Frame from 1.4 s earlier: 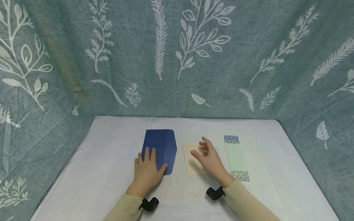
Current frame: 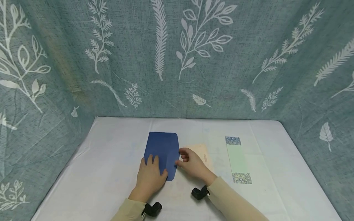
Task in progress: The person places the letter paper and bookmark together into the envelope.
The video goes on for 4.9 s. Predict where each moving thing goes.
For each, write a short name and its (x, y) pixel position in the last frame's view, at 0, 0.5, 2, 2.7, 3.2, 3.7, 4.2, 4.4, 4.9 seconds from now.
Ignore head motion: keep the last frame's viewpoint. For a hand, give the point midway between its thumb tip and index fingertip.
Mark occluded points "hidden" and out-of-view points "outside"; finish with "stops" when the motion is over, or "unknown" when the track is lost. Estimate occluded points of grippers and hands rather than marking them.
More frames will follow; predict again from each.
right hand: (170, 154) (169, 158) (162, 153) (160, 151) (161, 150) (161, 152) (176, 145) (187, 142) (195, 143)

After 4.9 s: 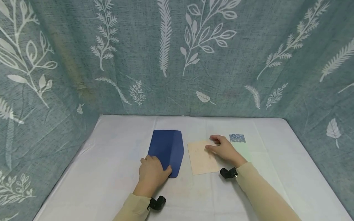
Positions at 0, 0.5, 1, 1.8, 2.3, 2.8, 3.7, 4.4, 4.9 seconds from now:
cream letter paper: (203, 157) (203, 156) (203, 157) (202, 159) (201, 161) (200, 163) (198, 163) (199, 161) (194, 152)

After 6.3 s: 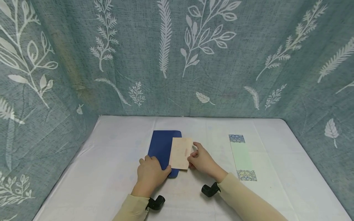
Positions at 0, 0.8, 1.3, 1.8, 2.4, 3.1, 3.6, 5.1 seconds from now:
cream letter paper: (181, 153) (176, 150) (175, 148) stops
right hand: (183, 148) (178, 146) (177, 145) (173, 147) (168, 146) (166, 147) (167, 147) (199, 143)

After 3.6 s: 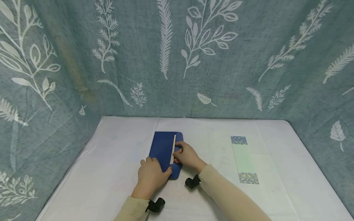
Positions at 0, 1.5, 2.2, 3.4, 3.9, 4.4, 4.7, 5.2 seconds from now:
right hand: (168, 147) (200, 144) (222, 145) (235, 149) (235, 150) (235, 151) stops

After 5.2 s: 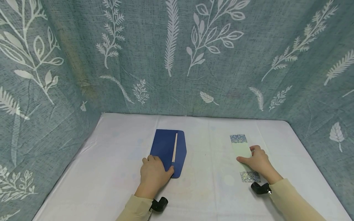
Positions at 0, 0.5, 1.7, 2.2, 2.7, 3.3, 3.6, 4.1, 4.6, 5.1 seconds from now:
pale green bookmark with patterned ends: (244, 157) (244, 156) (234, 148) (223, 145) (215, 143) (206, 142) (200, 142) (192, 142) (188, 143) (185, 146)
right hand: (235, 152) (238, 152) (231, 142) (222, 142) (215, 141) (205, 140) (199, 140) (191, 140) (187, 141) (185, 143)

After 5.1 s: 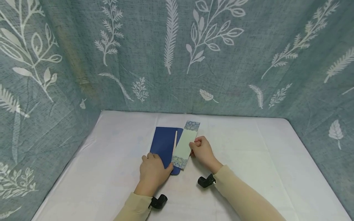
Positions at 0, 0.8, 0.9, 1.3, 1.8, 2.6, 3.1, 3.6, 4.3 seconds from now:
pale green bookmark with patterned ends: (185, 144) (182, 150) (182, 150) (181, 150) (180, 151) (179, 151) (178, 150) stops
right hand: (185, 142) (182, 140) (181, 140) (180, 140) (180, 142) (179, 142) (177, 142) (176, 143) (175, 143)

